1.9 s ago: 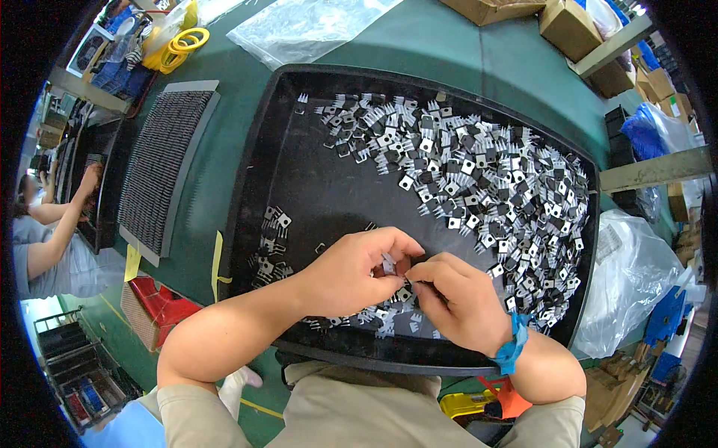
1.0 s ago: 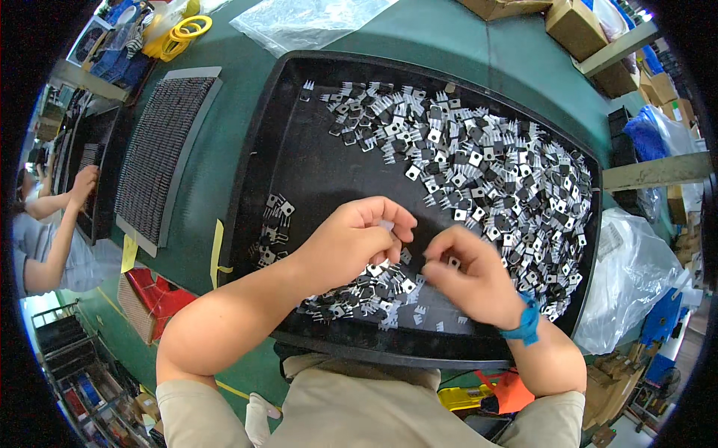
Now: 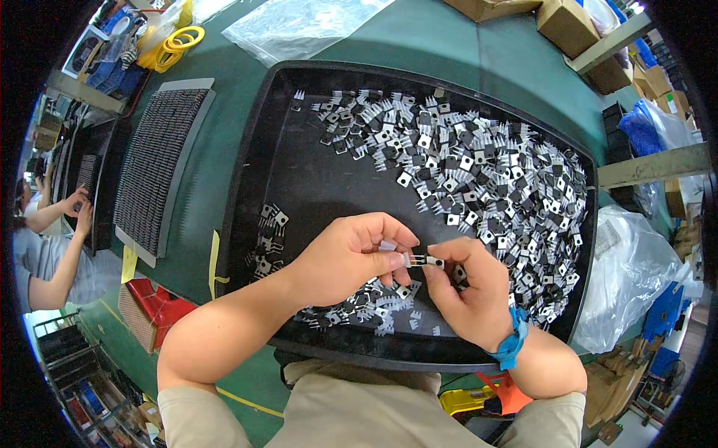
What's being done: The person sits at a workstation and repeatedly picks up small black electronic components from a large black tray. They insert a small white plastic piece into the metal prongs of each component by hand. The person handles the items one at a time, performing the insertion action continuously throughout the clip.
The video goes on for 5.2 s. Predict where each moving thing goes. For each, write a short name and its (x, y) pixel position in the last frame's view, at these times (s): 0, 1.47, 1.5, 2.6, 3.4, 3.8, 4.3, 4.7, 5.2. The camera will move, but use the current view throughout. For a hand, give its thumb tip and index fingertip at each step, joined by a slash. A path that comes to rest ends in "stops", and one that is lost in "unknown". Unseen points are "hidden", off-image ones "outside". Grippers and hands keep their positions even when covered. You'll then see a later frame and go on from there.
black three-pronged component: hidden hidden hidden hidden hidden hidden hidden (411, 285) (422, 257)
few white plastic pieces: (389, 248) (406, 265) (407, 265) (395, 255) (409, 265) (395, 244) (378, 216) (381, 227) (400, 260)
left hand: (403, 257)/(414, 248) (404, 264)/(401, 268) (404, 265)/(401, 269) (401, 267)/(418, 237) (402, 268)/(407, 262) (403, 271)/(401, 273) (381, 221)/(396, 199) (388, 233)/(399, 213) (397, 270)/(417, 226)
right hand: (431, 270)/(435, 253) (419, 274)/(420, 259) (418, 273)/(420, 259) (435, 276)/(431, 259) (430, 277)/(429, 259) (417, 275)/(418, 259) (402, 282)/(384, 265) (410, 289)/(416, 277) (430, 267)/(425, 252)

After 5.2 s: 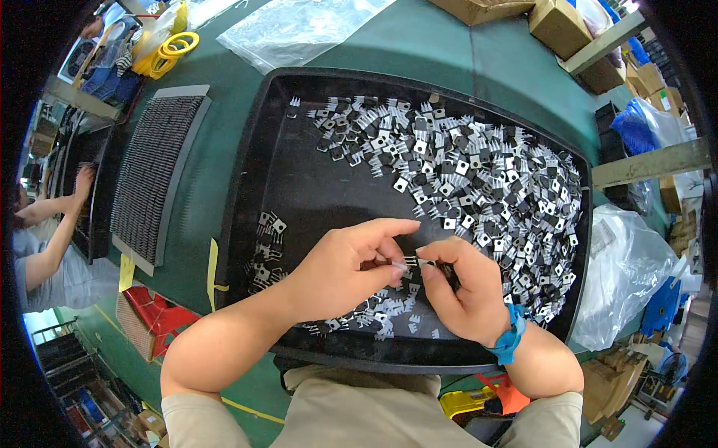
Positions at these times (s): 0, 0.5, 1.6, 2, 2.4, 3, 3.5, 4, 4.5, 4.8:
black three-pronged component: (421, 262) (413, 269) (418, 271) (402, 230) hidden hidden hidden hidden hidden hidden
few white plastic pieces: (398, 265) (399, 270) (404, 274) (392, 236) hidden hidden hidden hidden hidden hidden
bunch of white plastic pieces: (386, 318) (386, 318) (386, 318) (386, 318) (386, 318) (386, 318) (386, 318) (394, 326) (402, 333) (376, 301)
small heap of black components: (346, 318) (346, 318) (346, 318) (346, 318) (346, 318) (357, 314) (369, 303) (360, 309) (343, 316) (343, 316)
left hand: (396, 274)/(414, 231) (396, 277)/(413, 230) (403, 281)/(402, 280) (387, 235)/(390, 240) (350, 191)/(357, 177) (386, 272)/(395, 259) (369, 305)/(375, 276) (359, 300)/(367, 278) (397, 262)/(395, 267) (408, 253)/(411, 295)
right hand: (428, 271)/(423, 256) (425, 275)/(418, 262) (420, 274)/(417, 266) (419, 269)/(416, 248) (442, 235)/(451, 197) (426, 279)/(423, 265) (393, 330)/(394, 294) (392, 323)/(396, 302) (411, 326)/(408, 319) (404, 321)/(383, 297)

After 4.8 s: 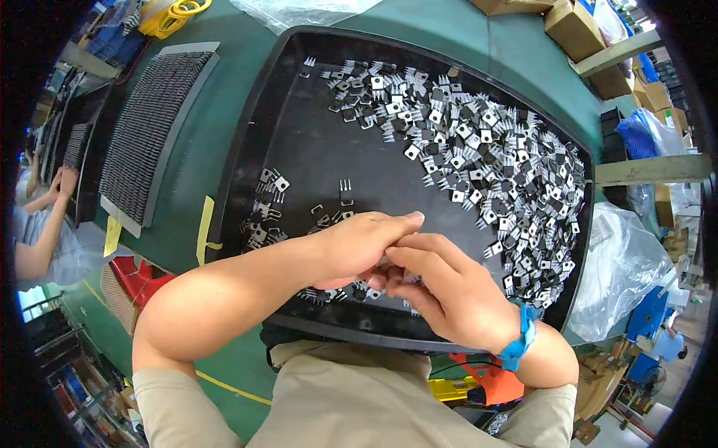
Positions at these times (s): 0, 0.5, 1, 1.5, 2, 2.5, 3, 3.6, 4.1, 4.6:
bunch of white plastic pieces: (387, 264) (386, 253) (385, 242) (383, 236) hidden hidden hidden (386, 235) (389, 240) (378, 232)
left hand: (417, 220)/(417, 265) (418, 224)/(415, 265) (422, 206)/(406, 244) (425, 201)/(409, 237) (427, 208)/(412, 240) (429, 212)/(413, 242) (428, 218)/(414, 247) (422, 203)/(413, 238) (420, 213)/(411, 242) (414, 194)/(406, 227)
right hand: (412, 291)/(394, 261) (429, 300)/(398, 286) (461, 311)/(462, 297) (429, 313)/(399, 299) (425, 305)/(407, 284) (410, 317)/(393, 309) (413, 313)/(407, 306) (434, 306)/(416, 288) (431, 315)/(429, 307) (430, 256)/(431, 230)

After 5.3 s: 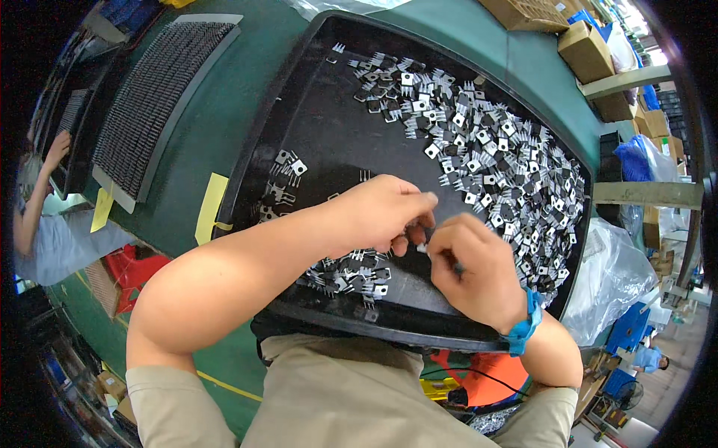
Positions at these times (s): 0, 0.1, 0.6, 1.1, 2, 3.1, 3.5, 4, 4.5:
black three-pronged component: hidden hidden hidden (418, 236) (439, 225) hidden hidden hidden hidden
black three-pronged component: hidden hidden hidden hidden hidden hidden (435, 230) (436, 214) (449, 224)
bunch of white plastic pieces: (415, 233) (403, 228) (396, 200) (409, 236) (409, 233) (395, 194) (397, 203) (400, 215) (403, 226)
left hand: (433, 200)/(427, 226) (431, 189)/(426, 221) (423, 165)/(413, 199) (436, 201)/(434, 231) (437, 209)/(432, 235) (412, 168)/(417, 177) (411, 200)/(407, 204) (414, 205)/(412, 213) (425, 202)/(425, 216)
right hand: (430, 262)/(431, 248) (429, 251)/(433, 235) (394, 299)/(387, 291) (423, 251)/(433, 240) (449, 217)/(446, 220) (415, 256)/(415, 234) (434, 238)/(432, 227) (447, 217)/(442, 209) (450, 235)/(459, 225)

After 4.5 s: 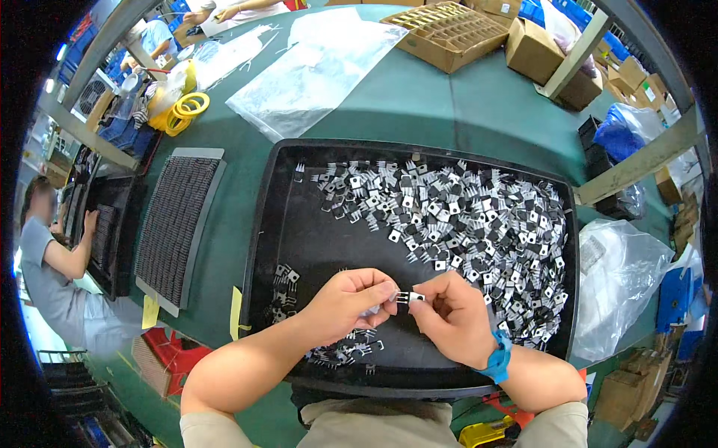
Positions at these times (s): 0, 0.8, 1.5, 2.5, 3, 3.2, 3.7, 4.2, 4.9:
black three-pronged component: hidden hidden hidden hidden (391, 353) (396, 332) (411, 297) (407, 299) (406, 303)
bunch of white plastic pieces: (375, 307) (376, 307) (385, 304) (360, 280) (363, 288) (363, 289) (384, 293) stops
left hand: (388, 285)/(393, 295) (392, 286)/(396, 296) (395, 291)/(398, 300) (373, 275)/(385, 271) (369, 255)/(386, 272) (370, 262)/(386, 275) (396, 301)/(404, 299) (397, 303)/(404, 302) (397, 304)/(404, 304)
right hand: (414, 306)/(419, 297) (415, 305)/(420, 295) (415, 302)/(419, 292) (417, 296)/(418, 299) (395, 360)/(399, 343) (402, 342)/(401, 327) (423, 303)/(420, 290) (420, 307)/(415, 293) (413, 312)/(412, 299)

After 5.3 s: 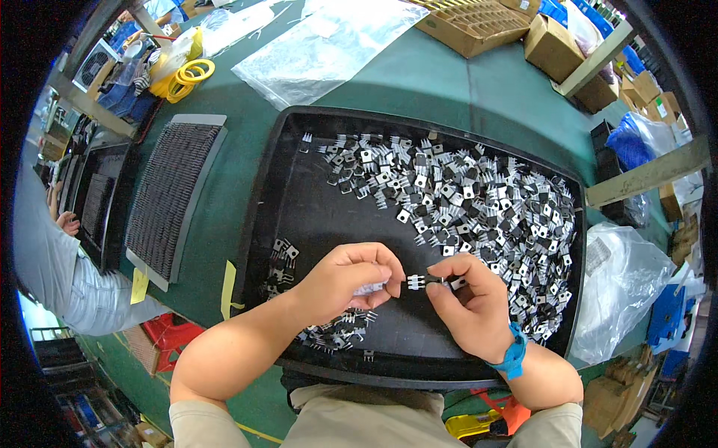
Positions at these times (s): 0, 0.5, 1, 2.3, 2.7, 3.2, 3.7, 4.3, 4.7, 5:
black three-pronged component: (429, 281) (414, 286) hidden hidden hidden hidden hidden hidden hidden hidden
black three-pronged component: hidden hidden (377, 315) (416, 287) (412, 284) (420, 282) (413, 283) hidden hidden hidden
black three-pronged component: hidden hidden hidden hidden hidden hidden hidden hidden (425, 280) (408, 308)
bunch of white plastic pieces: (371, 286) (378, 278) (360, 260) (373, 267) (375, 277) (364, 266) (373, 275) (371, 268) (378, 260) (383, 266)
left hand: (393, 272)/(399, 279) (402, 288)/(399, 290) (375, 235)/(390, 235) (398, 277)/(397, 273) (398, 293)/(398, 287) (391, 280)/(395, 278) (401, 288)/(397, 292) (379, 247)/(397, 247) (387, 266)/(402, 255) (392, 271)/(406, 262)
right hand: (430, 290)/(433, 274) (416, 296)/(418, 281) (382, 321)/(386, 310) (426, 297)/(421, 280) (423, 296)/(417, 278) (421, 294)/(420, 276) (424, 280)/(422, 271) (390, 310)/(387, 298) (434, 281)/(428, 273) (421, 304)/(404, 273)

